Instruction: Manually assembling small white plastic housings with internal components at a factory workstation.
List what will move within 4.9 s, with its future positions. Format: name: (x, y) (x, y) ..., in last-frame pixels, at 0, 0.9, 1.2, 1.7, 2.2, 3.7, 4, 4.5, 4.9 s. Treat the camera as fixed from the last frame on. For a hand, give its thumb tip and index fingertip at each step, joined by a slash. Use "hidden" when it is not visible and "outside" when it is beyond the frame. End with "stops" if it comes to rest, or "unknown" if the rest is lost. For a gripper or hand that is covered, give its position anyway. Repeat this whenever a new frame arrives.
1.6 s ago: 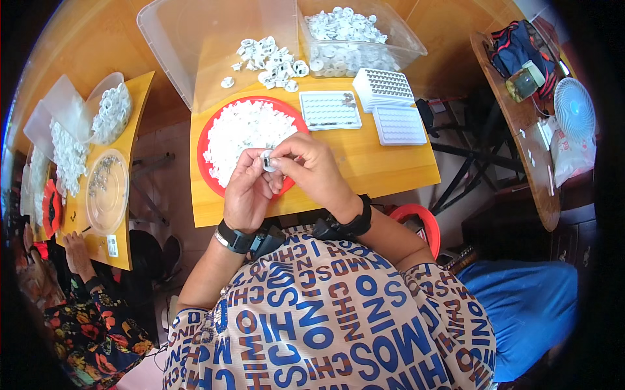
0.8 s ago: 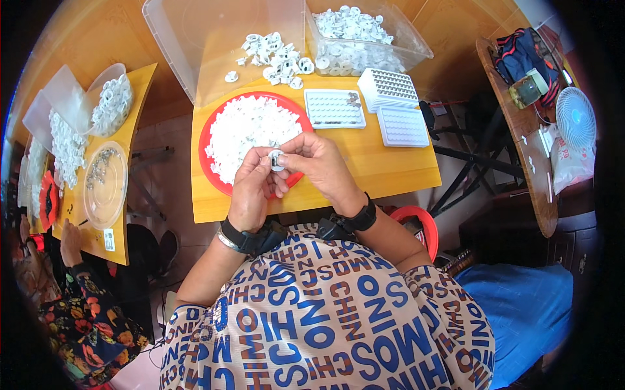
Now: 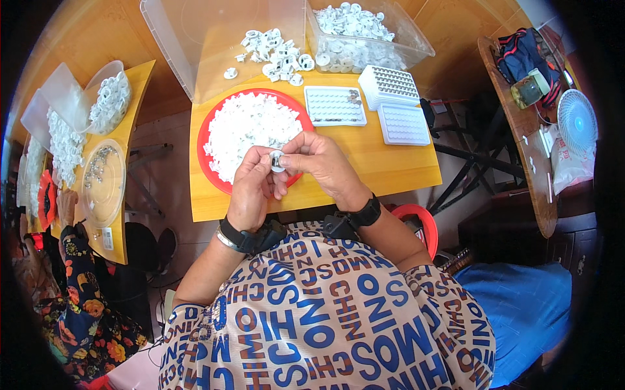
round white plastic housing: (276, 162) (278, 163) (278, 163) (277, 162) (277, 162) (248, 154) (251, 155) (257, 156) (257, 157)
left hand: (264, 155)/(277, 156) (266, 154)/(277, 159) (267, 155)/(277, 159) (266, 155)/(276, 158) (263, 153)/(271, 160) (231, 149)/(243, 150) (234, 150)/(246, 153) (239, 150)/(252, 153) (239, 150)/(254, 152)
right hand: (282, 158)/(284, 155) (282, 157)/(285, 157) (280, 157)/(283, 155) (279, 159)/(281, 155) (278, 152)/(274, 153) (285, 134)/(286, 135) (280, 136)/(280, 135) (278, 139)/(272, 133) (273, 147)/(268, 140)

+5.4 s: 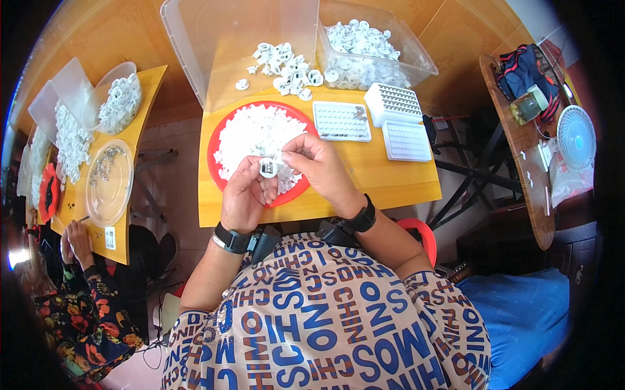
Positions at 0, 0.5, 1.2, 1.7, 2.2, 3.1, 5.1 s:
small white plastic cover: (280, 156) (273, 167) (275, 170) (278, 166) stops
left hand: (251, 161)/(264, 163) (257, 161)/(269, 161) (260, 163)/(271, 162) (275, 171)/(284, 162) (273, 174)/(281, 165) (276, 173)/(283, 166) (262, 164)/(276, 162)
right hand: (284, 157)/(283, 155) (278, 166)/(280, 161) (281, 169)/(285, 165) (286, 166)/(288, 160) (286, 173)/(288, 167) (285, 172)/(290, 169) (288, 167)/(286, 159)

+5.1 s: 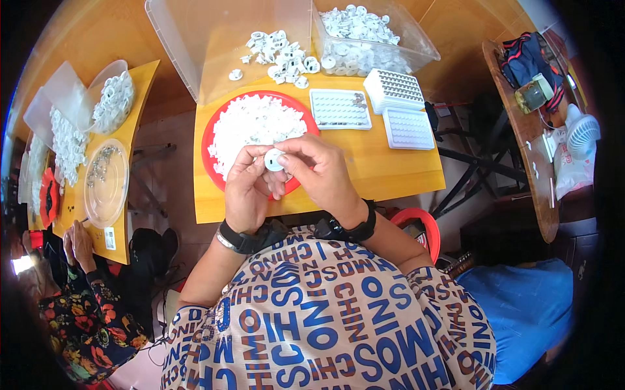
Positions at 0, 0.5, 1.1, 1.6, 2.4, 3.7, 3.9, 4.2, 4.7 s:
left hand: (256, 157)/(271, 153) (257, 157)/(269, 153) (270, 164)/(283, 160) (272, 167)/(283, 161) (270, 169)/(277, 164) (276, 175)/(284, 156) (273, 170)/(283, 155) (267, 159)/(282, 153) (267, 159)/(277, 156)
right hand: (283, 159)/(282, 151) (283, 163)/(282, 158) (283, 165)/(288, 159) (285, 169)/(293, 167) (286, 168)/(289, 166) (285, 159)/(289, 163) stops

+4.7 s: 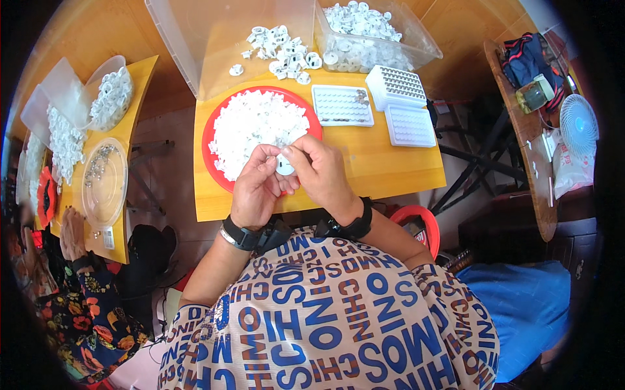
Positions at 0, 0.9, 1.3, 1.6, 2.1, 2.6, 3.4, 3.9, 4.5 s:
round white plastic housing: (284, 164) (281, 162) (279, 161) (276, 159) (277, 165) (276, 151) (284, 150) (280, 153) (310, 108)
small white plastic cover: (284, 163) hidden hidden hidden hidden hidden (286, 148) hidden hidden
left hand: (270, 156)/(280, 152) (271, 150)/(281, 155) (271, 146)/(279, 151) (266, 146)/(276, 149) (269, 155)/(277, 157) (260, 142)/(272, 141) (281, 155)/(287, 146) (279, 158)/(278, 149) (253, 158)/(260, 144)

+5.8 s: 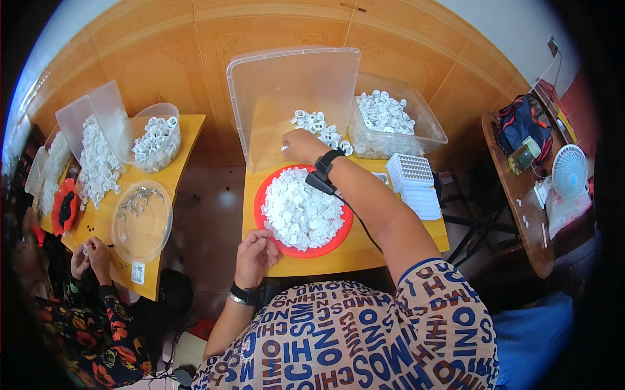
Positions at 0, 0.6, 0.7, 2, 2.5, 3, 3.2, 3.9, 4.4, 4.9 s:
round white plastic housing: (285, 148) (334, 211) (336, 215) (312, 240) (328, 227) (330, 219) (332, 221) (335, 225) stops
small silver button battery: hidden hidden hidden hidden hidden (356, 204) (340, 215) (329, 225) stops
left hand: (262, 239)/(271, 234) (283, 221)/(297, 214) (291, 217)/(306, 210) (279, 222)/(297, 219) (298, 217)/(315, 218) (303, 212)/(320, 214) (308, 214)/(322, 212) (315, 218)/(324, 218) stops
right hand: (287, 150)/(287, 145) (329, 195)/(316, 191) (331, 202)/(317, 198) (369, 197)/(370, 194) (358, 196)/(360, 193) (358, 204)/(353, 197) (346, 216)/(340, 208) (336, 222)/(334, 220) (337, 223)/(336, 222) (335, 228)/(336, 225)

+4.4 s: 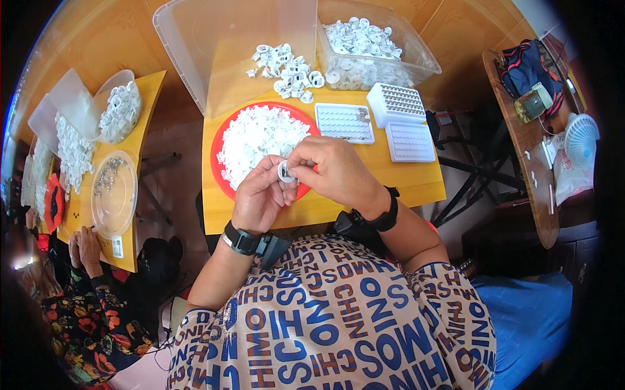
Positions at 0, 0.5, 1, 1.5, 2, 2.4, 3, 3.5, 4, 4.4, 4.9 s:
small silver button battery: (287, 172) (286, 173) (284, 176) (293, 169) (301, 162) (283, 175) (283, 177) (286, 180) (284, 177) (284, 177) hidden
right hand: (299, 168)/(298, 167) (297, 173)/(299, 170) (296, 176)/(299, 174) (291, 183)/(294, 182) (311, 169)/(305, 160) (296, 177)/(291, 169) (292, 180)/(295, 177) (290, 182)/(297, 178) (289, 175)/(293, 170) (290, 181)/(291, 174) (295, 180)/(297, 178)

